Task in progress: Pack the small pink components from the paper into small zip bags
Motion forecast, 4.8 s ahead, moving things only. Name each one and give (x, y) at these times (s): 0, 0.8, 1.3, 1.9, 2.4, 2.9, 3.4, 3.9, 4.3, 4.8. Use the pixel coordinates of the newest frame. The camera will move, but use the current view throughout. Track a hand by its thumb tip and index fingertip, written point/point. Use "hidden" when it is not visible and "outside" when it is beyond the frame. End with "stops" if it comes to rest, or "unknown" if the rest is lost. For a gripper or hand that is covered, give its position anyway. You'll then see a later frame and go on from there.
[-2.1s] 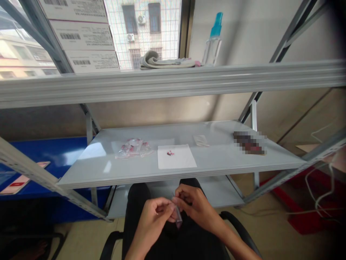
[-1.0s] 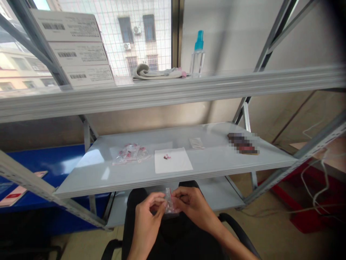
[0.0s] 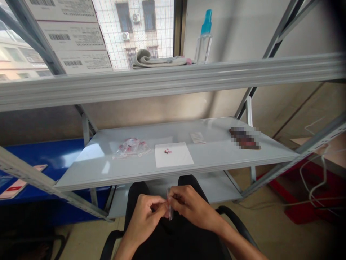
small clear zip bag: (170, 207) (167, 189) (166, 158) (165, 145) (166, 142) (167, 140) (169, 139) (172, 138) (173, 139) (175, 135)
left hand: (168, 203)/(172, 221) (156, 190)/(155, 186) (161, 169)/(160, 168) (159, 145)/(158, 148) (161, 143)/(160, 144) (161, 141)/(159, 137) (163, 146)/(160, 136) (166, 150)/(164, 141) (167, 150)/(166, 141) (162, 149)/(163, 141)
right hand: (170, 201)/(174, 210) (179, 181)/(175, 184) (174, 156)/(172, 161) (171, 146)/(172, 149) (172, 148)/(173, 144) (172, 145)/(174, 146) (175, 147)/(177, 147) (176, 146)/(178, 146) (176, 147)/(178, 147) (179, 143)/(181, 144)

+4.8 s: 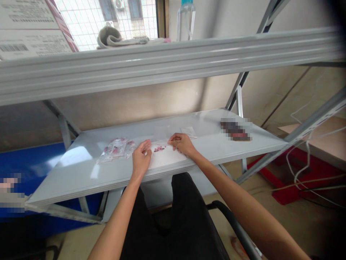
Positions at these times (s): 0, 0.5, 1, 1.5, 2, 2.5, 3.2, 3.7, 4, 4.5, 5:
small clear zip bag: (163, 134) (188, 131) stops
small clear zip bag: hidden hidden (113, 154) (127, 172) (153, 194) (161, 207) (161, 204) (166, 198) (166, 202) (153, 161) (153, 146)
left hand: (151, 149)/(152, 141) (145, 154)/(150, 149) (113, 158)/(118, 154) (124, 171)/(125, 167) (155, 201)/(160, 201) (167, 208)/(169, 216) (153, 208)/(152, 220) (151, 204)/(152, 202) (160, 201)/(170, 204) (148, 163)/(147, 167) (153, 150)/(148, 149)
right hand: (168, 142)/(171, 142) (193, 132)/(195, 130) (186, 134)/(182, 134) (128, 176)/(131, 181) (158, 201)/(161, 208) (162, 203)/(169, 216) (170, 201)/(176, 210) (171, 196)/(163, 203) (177, 187)/(170, 197) (161, 156)/(164, 156) (159, 145)/(159, 139)

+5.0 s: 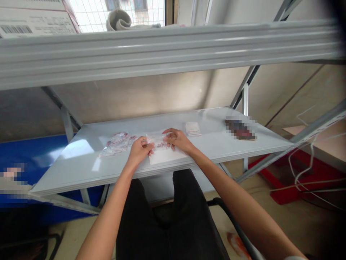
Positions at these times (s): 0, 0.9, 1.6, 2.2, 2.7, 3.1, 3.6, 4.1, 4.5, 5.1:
small clear zip bag: (157, 141) (160, 135) (161, 134) (161, 132) (163, 132) (173, 122) (170, 121) (174, 128) (175, 126) (165, 133)
left hand: (157, 145)/(152, 143) (155, 136)/(153, 128) (166, 152)/(169, 146) (159, 149)/(159, 138) (158, 148)/(159, 137) (156, 148)/(157, 138) (164, 150)/(168, 145) (164, 158)/(170, 158) (169, 152)/(174, 153) (169, 152)/(173, 151)
right hand: (163, 140)/(163, 135) (167, 137)/(169, 137) (167, 137)/(171, 136) (169, 136)/(172, 136) (168, 139)/(169, 138) (176, 128)/(177, 130) (175, 126)/(172, 126) (181, 130)/(179, 133) (183, 132)/(179, 133) (171, 139)/(173, 138)

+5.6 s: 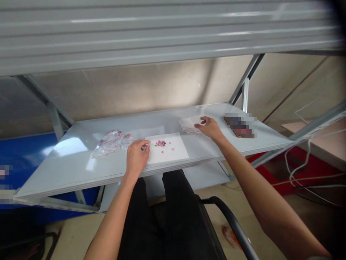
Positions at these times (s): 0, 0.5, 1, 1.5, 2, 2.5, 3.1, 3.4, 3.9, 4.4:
small clear zip bag: hidden hidden hidden hidden (109, 144) (94, 142) (170, 176) (170, 180) (160, 202) (156, 199)
white paper sheet: (167, 148) (166, 148) (162, 147) (161, 146) (159, 148) (159, 148) (160, 148) (159, 151) stops
left hand: (148, 146)/(152, 143) (151, 149)/(150, 148) (148, 148)/(152, 140) (144, 145)/(145, 139) (111, 146)/(114, 142) (105, 148)/(106, 143) (152, 173)/(155, 160) (150, 176)/(154, 169) (162, 195)/(167, 206) (150, 193)/(149, 205)
right hand: (196, 125)/(198, 120) (179, 145)/(182, 142) (175, 140)/(171, 138) (175, 138)/(171, 138) (174, 147)/(168, 146) (154, 164)/(149, 166) (170, 172)/(171, 182) (167, 177)/(172, 184) (156, 189)/(165, 203) (158, 189)/(165, 200)

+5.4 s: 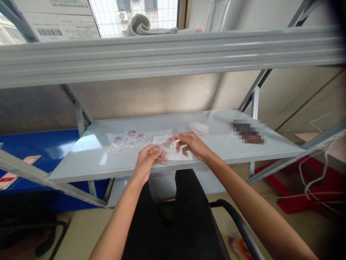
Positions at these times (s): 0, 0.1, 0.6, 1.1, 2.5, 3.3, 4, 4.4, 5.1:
small clear zip bag: (168, 147) (165, 140) (166, 136) (166, 134) (169, 133) (174, 124) (202, 130) stops
left hand: (164, 150)/(162, 150) (164, 145)/(160, 144) (163, 141)/(160, 138) (160, 134)/(159, 134) (163, 142)/(163, 133) (160, 141)/(161, 131) (159, 148)/(161, 144) (136, 148)/(140, 142) (124, 151)/(129, 145)
right hand: (174, 137)/(170, 144) (172, 136)/(172, 142) (171, 139)/(176, 136) (170, 138)/(172, 135) (172, 135)/(174, 135) (178, 131)/(181, 132) (211, 125)/(213, 123) (190, 130)/(190, 125) (187, 139)/(182, 136)

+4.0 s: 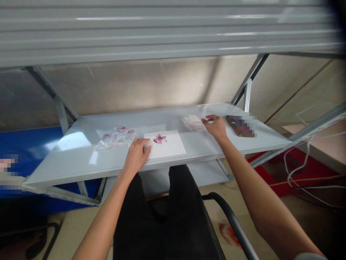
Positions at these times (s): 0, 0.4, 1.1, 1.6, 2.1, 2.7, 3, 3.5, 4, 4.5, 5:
small clear zip bag: hidden hidden (107, 145) (132, 172) (157, 177) (156, 184) (156, 191) (152, 182) (151, 174) (154, 140) (156, 135)
left hand: (149, 146)/(151, 141) (125, 146)/(129, 140) (112, 150)/(117, 144) (130, 167)/(128, 161) (154, 181)/(157, 175) (158, 182)/(160, 185) (154, 185)/(154, 194) (147, 188)/(144, 198) (145, 176)/(138, 163) (152, 144)/(148, 141) (153, 137)/(150, 128)
right hand: (203, 120)/(205, 118) (182, 126)/(182, 121) (178, 135)/(174, 133) (135, 179)/(132, 180) (154, 185)/(158, 185) (158, 183)/(160, 191) (160, 186)/(160, 196) (164, 177)/(161, 183) (167, 172)/(151, 165) (168, 136)/(166, 140) (164, 137)/(163, 131)

